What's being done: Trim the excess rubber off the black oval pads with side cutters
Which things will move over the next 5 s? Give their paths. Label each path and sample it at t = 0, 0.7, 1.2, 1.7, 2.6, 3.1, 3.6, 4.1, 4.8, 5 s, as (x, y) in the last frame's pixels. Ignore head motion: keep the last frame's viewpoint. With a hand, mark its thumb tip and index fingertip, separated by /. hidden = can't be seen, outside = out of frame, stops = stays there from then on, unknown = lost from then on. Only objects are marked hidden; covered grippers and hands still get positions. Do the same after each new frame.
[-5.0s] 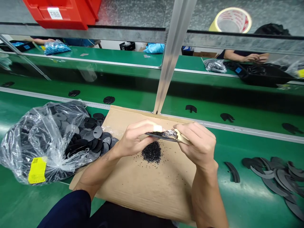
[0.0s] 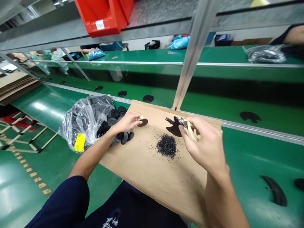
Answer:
side cutters with cream handles: (188, 128) (207, 124) (207, 122) (206, 123) (197, 129) (202, 135) (201, 136) (200, 139) (198, 132) (198, 132)
black notched oval pad: (176, 128) (187, 122) (184, 122) (182, 120) (182, 121) (177, 123) (177, 126) (178, 126) (175, 123) (175, 124)
small black disc insert: (142, 122) (181, 119) (178, 119) (177, 119) hidden hidden hidden hidden hidden hidden
left hand: (142, 121)/(141, 121) (181, 115)/(185, 107) (179, 115)/(186, 106) (180, 115)/(184, 106) (180, 121)/(187, 118) (182, 129)/(188, 117) (181, 128)/(186, 121) (183, 130)/(186, 124) (181, 130)/(184, 123) (181, 130)/(183, 124)
right hand: (183, 125)/(182, 127) (194, 118)/(194, 121) (192, 117)/(193, 121) (191, 117)/(193, 121) (187, 124)/(187, 122) (187, 128)/(185, 127) (187, 131)/(185, 129) (188, 131)/(185, 131) (192, 128)/(187, 122) (193, 127)/(187, 123)

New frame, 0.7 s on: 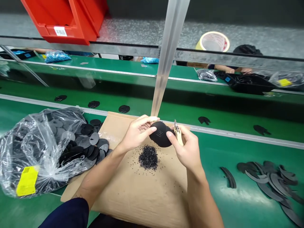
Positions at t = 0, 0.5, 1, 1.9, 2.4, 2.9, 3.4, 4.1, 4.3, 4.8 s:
side cutters with cream handles: (178, 134) (178, 132) (178, 133) (171, 140) (175, 146) (175, 148) (175, 150) (172, 142) stops
black notched oval pad: (162, 135) (160, 134) (158, 134) (158, 135) (155, 140) (155, 143) (156, 143) (152, 140) stops
left hand: (156, 126)/(160, 119) (155, 127)/(160, 119) (156, 127)/(158, 119) (157, 134)/(163, 130) (159, 144)/(163, 131) (158, 142)/(162, 135) (160, 144)/(162, 138) (158, 144)/(160, 137) stops
right hand: (168, 129)/(168, 132) (166, 128)/(168, 132) (166, 129)/(167, 132) (163, 135)/(162, 135) (163, 140)/(161, 141) (163, 142)/(161, 142) (164, 143)/(162, 144) (168, 138)/(163, 133) (168, 138)/(163, 134) (172, 136)/(167, 136)

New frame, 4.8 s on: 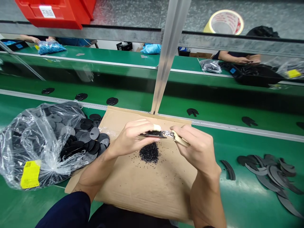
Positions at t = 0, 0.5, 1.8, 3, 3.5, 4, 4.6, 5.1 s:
side cutters with cream handles: (176, 137) (176, 136) (178, 137) (178, 139) (177, 136) (182, 140) (185, 141) (159, 158)
black notched oval pad: (153, 135) (152, 135) (160, 137) (162, 142) (161, 140) (160, 133) (142, 108) (137, 105)
left hand: (160, 139)/(162, 130) (157, 137)/(161, 129) (157, 135)/(162, 130) (158, 138)/(164, 134) (156, 139)/(166, 134) (158, 135)/(162, 129) (143, 105)/(145, 107) (142, 107)/(139, 110)
right hand: (176, 131)/(170, 130) (175, 131)/(170, 128) (178, 129)/(170, 128) (177, 130)/(170, 130) (178, 128)/(172, 126) (174, 134)/(172, 137) (182, 132)/(178, 131) (168, 148)/(160, 151)

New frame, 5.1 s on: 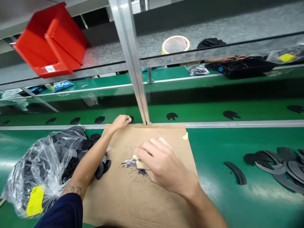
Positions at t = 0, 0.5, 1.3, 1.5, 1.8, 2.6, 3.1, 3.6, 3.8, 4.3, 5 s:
side cutters with cream handles: (138, 164) (135, 169) (164, 135) (153, 141) (153, 140) (157, 136) (162, 134) (160, 134) (160, 135) (160, 136) (157, 139)
black notched oval pad: (130, 119) (120, 119) stops
black notched oval pad: (172, 116) (173, 117) (142, 142) (132, 146) (131, 145) (136, 140) (139, 134) (138, 134) (138, 135) (137, 134) (134, 134)
small black disc insert: hidden hidden hidden hidden (99, 164) (128, 132) (138, 133) (137, 133) (137, 133) stops
left hand: (134, 120)/(131, 123) (175, 121)/(176, 121) (135, 140)/(137, 133) (112, 145)/(113, 144) (91, 169)/(100, 160) (124, 130)/(121, 123) (139, 132)/(134, 125) (140, 132)/(137, 123) (141, 132)/(137, 123) (141, 132)/(140, 121) (139, 134)/(141, 129)
right hand: (146, 153)/(140, 157) (143, 160)/(137, 161) (147, 135)/(151, 127) (138, 139)/(140, 135) (138, 137)/(140, 134) (144, 133)/(148, 133) (147, 130)/(151, 131) (147, 131)/(150, 131) (146, 131)/(150, 131) (146, 132)/(149, 132) (144, 135)/(146, 134)

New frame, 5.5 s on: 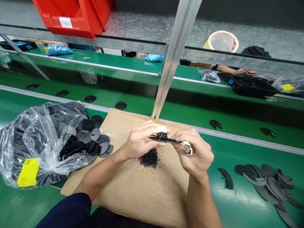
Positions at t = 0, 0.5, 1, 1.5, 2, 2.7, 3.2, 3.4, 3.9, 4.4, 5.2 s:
side cutters with cream handles: (187, 148) (183, 149) (182, 149) (188, 145) (178, 142) (177, 141) (181, 143) (178, 145) (189, 141) (181, 142) (178, 141)
black notched oval pad: (164, 139) (161, 143) (162, 143) (158, 136) (158, 138) (156, 141) (153, 134) (159, 136) (164, 138) (165, 141) (165, 145)
left hand: (168, 143)/(172, 130) (168, 144)/(169, 137) (170, 144)/(169, 139) (165, 141)/(165, 132) (164, 143)/(165, 137) (162, 145)/(166, 136) (160, 138)/(159, 131) (159, 136)/(160, 130) (152, 132)/(164, 132) (158, 137)/(165, 135) (157, 139)/(167, 138)
right hand: (173, 139)/(173, 142) (171, 141)/(170, 142) (172, 141)/(169, 142) (174, 139)/(173, 137) (174, 136)/(170, 135) (176, 136)/(171, 134) (172, 140)/(172, 138) (172, 139)/(170, 140) (184, 135)/(180, 136) (180, 133)/(174, 133) (175, 135)/(172, 135)

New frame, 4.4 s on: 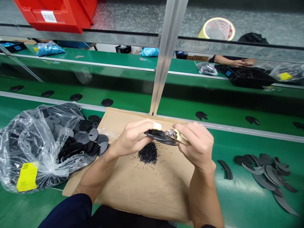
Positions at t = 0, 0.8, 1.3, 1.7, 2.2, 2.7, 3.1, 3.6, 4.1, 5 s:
side cutters with cream handles: (179, 136) (177, 135) (179, 135) (187, 141) (181, 135) (175, 146) (156, 155) (161, 159) (181, 149) (177, 142)
black notched oval pad: (161, 137) (161, 140) (161, 139) (163, 135) (151, 124) (133, 106) (129, 106) stops
black notched oval pad: (201, 115) (201, 115) (201, 115) (201, 115) (201, 115) (201, 115) (201, 115) (217, 123) (245, 128) hidden
left hand: (155, 133)/(162, 131) (154, 135)/(164, 134) (154, 134)/(165, 132) (160, 139)/(165, 131) (151, 121)/(152, 121) (139, 102)/(136, 102) (163, 126)/(160, 127) (203, 122)/(202, 120) (193, 115)/(191, 114) (91, 132)/(92, 125)
right hand: (178, 127)/(172, 128) (173, 130)/(170, 130) (176, 130)/(171, 130) (174, 137)/(175, 136) (177, 130)/(173, 129) (178, 139)/(169, 139) (164, 149)/(160, 150) (170, 152)/(164, 153) (186, 144)/(178, 141) (163, 135)/(165, 137)

